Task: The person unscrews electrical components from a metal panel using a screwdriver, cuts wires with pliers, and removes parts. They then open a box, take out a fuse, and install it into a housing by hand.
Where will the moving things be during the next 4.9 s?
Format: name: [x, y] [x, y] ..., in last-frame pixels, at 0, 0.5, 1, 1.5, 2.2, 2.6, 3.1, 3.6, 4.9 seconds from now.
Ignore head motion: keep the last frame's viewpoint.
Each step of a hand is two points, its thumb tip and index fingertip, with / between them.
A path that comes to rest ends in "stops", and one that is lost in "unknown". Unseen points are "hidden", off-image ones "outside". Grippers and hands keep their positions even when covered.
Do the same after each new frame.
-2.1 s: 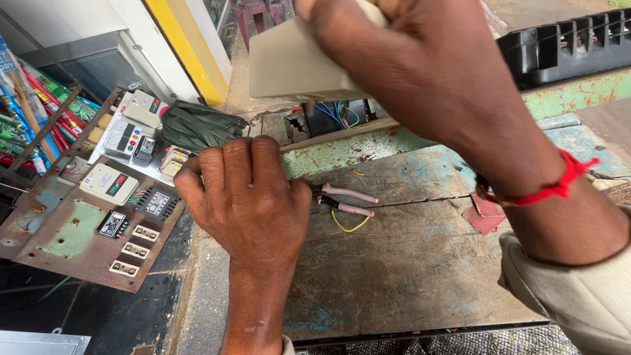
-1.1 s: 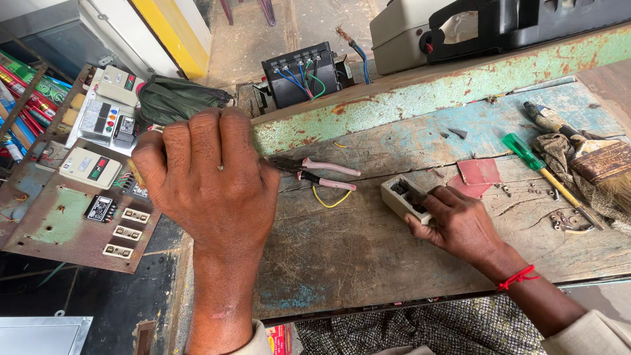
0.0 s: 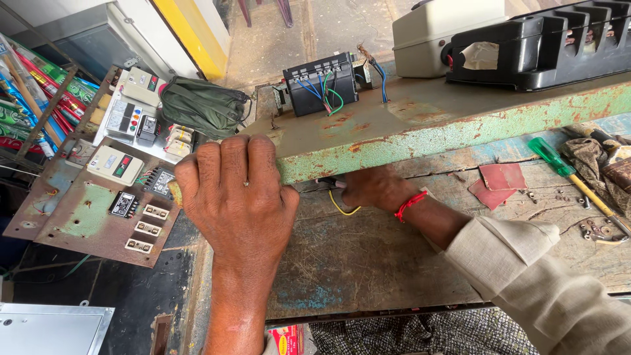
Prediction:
green metal panel with electrical components: [414, 118] [421, 121] [429, 132] [409, 155] [394, 157] [383, 159] [383, 160] [380, 167] [393, 153]
open ceramic fuse base: hidden [427, 219] [427, 219] [427, 219] [444, 230] [533, 273] outside outside [518, 184]
pink-handled pliers: [330, 183] [451, 211] [512, 233] [510, 254] [491, 227] outside outside outside [590, 110]
left hand: [265, 175]/[261, 152] [268, 189]/[261, 162] [280, 211]/[279, 185] [418, 217]/[427, 187] [410, 221]/[432, 193] [420, 237]/[432, 215] [406, 252]/[422, 228] [414, 255]/[421, 236] [541, 142]/[550, 142]
right hand: [345, 191]/[346, 167] [456, 254]/[436, 226] [475, 284]/[471, 265] [473, 284]/[479, 273] [476, 256]/[501, 223] [597, 306]/[612, 277] outside outside [583, 149]/[610, 140]

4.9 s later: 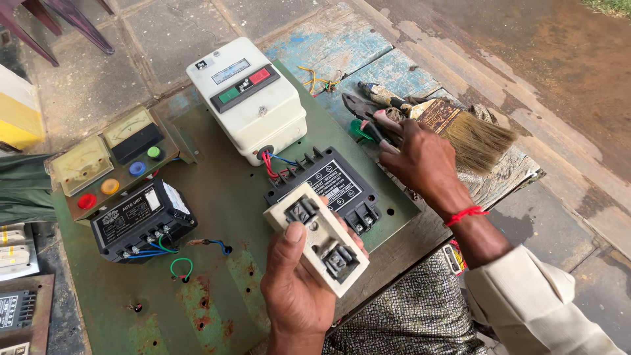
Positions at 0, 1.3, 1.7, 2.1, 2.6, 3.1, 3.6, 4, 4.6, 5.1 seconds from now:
open ceramic fuse base: [317, 240] [388, 136] [381, 143] [390, 140] [387, 74] [361, 63] [375, 73] stops
left hand: [292, 230]/[320, 201] [394, 112]/[389, 114] [368, 122]/[370, 115] [377, 120]/[383, 111] [374, 101]/[368, 90] [380, 113]/[359, 93] [344, 156]/[342, 134] [311, 205]/[301, 175] [299, 230]/[287, 201] outside
right hand: [384, 152]/[403, 133] [415, 157]/[409, 160] [418, 165]/[410, 156] [419, 149]/[420, 127] [388, 88]/[407, 66] [368, 68]/[379, 54] [353, 154]/[349, 135] [317, 207]/[312, 179] [299, 225]/[293, 203] outside

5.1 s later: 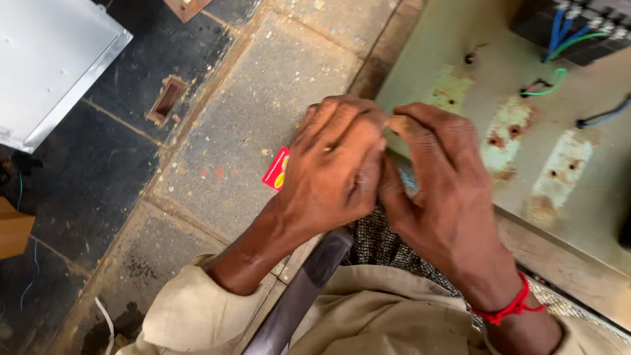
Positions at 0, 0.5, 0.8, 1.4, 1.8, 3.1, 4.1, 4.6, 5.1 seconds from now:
red cardboard fuse box: [281, 170] [281, 170] [281, 170] [288, 202] [292, 201] [563, 117] outside [595, 197] [596, 198]
ceramic fuse with yellow label: hidden hidden hidden hidden hidden hidden hidden [604, 203] [580, 202]
left hand: [375, 143]/[382, 116] [254, 210]/[249, 194] [292, 225]/[276, 200] [302, 225]/[277, 196] [309, 222]/[279, 195] [502, 240]/[520, 28] [596, 255]/[546, 140] [549, 83]/[544, 66] [540, 108]/[517, 106]
right hand: [389, 161]/[397, 118] [263, 228]/[251, 194] [278, 225]/[270, 192] [296, 226]/[288, 193] [293, 228]/[284, 199] [545, 230]/outside outside outside outside

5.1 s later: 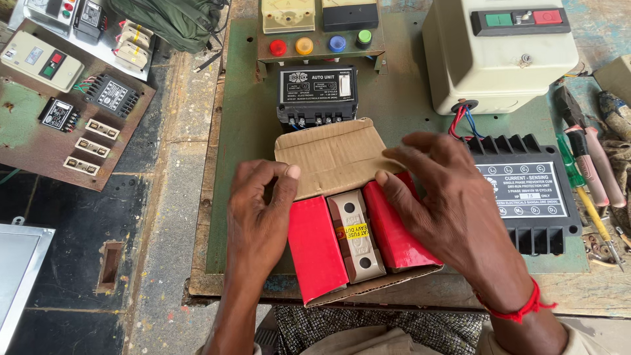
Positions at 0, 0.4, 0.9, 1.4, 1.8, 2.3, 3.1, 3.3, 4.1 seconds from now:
red cardboard fuse box: [360, 229] [353, 228] [356, 230] [356, 228] [352, 238] [357, 231] [354, 231] [346, 214] [338, 214]
ceramic fuse with yellow label: hidden hidden hidden [391, 221] [395, 226] [396, 218] [401, 216] [394, 198] [378, 209]
ceramic fuse with yellow label: [356, 235] [356, 230] [358, 228] [360, 227] [358, 234] [358, 228] [365, 225] [359, 207] [339, 218]
left hand: [295, 175]/[290, 174] [354, 244]/[327, 182] [328, 246]/[324, 187] [255, 257]/[267, 183] [171, 294]/[232, 207] [192, 262]/[180, 223] [350, 289]/[279, 203] [349, 271]/[270, 184] [324, 256]/[252, 189]
right hand: [381, 183]/[389, 157] [372, 238]/[377, 177] [386, 234]/[378, 173] [441, 228]/[444, 160] [446, 277]/[454, 164] [520, 187]/[526, 162] [425, 220]/[426, 165] [415, 198]/[411, 151] [446, 196]/[418, 147]

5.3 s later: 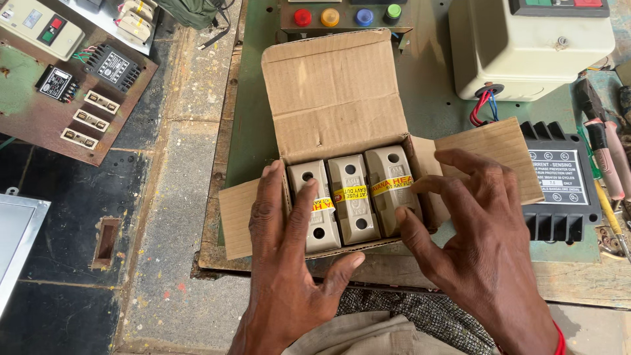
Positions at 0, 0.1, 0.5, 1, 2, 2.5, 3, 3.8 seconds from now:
red cardboard fuse box: [353, 197] [353, 198] [357, 197] [354, 196] [362, 187] [354, 185] stops
ceramic fuse with yellow label: [392, 189] [392, 189] [393, 189] [389, 186] [589, 179] outside outside outside
left hand: [360, 257]/[306, 182] [366, 257]/[316, 183] [369, 260]/[297, 171] [368, 258]/[297, 172] [418, 260]/[380, 175] outside outside outside
right hand: [401, 216]/[421, 183] [399, 225]/[423, 186] [388, 219]/[425, 170] [389, 204]/[413, 183] [619, 194]/[625, 168] outside outside outside

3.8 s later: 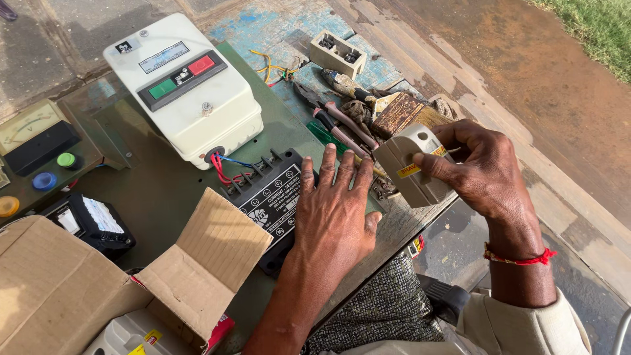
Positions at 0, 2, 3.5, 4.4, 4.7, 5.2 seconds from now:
red cardboard fuse box: [133, 320] [133, 320] outside outside stops
ceramic fuse with yellow label: [143, 337] [143, 337] [136, 335] [99, 342] [112, 334] [72, 350]
left hand: [377, 217]/[364, 157] [320, 251]/[313, 228] outside outside/[1, 346] outside outside
right hand: [417, 162]/[429, 145] [286, 220]/[286, 187] outside/[84, 305] outside/[49, 318] outside/[115, 316] outside/[81, 318]

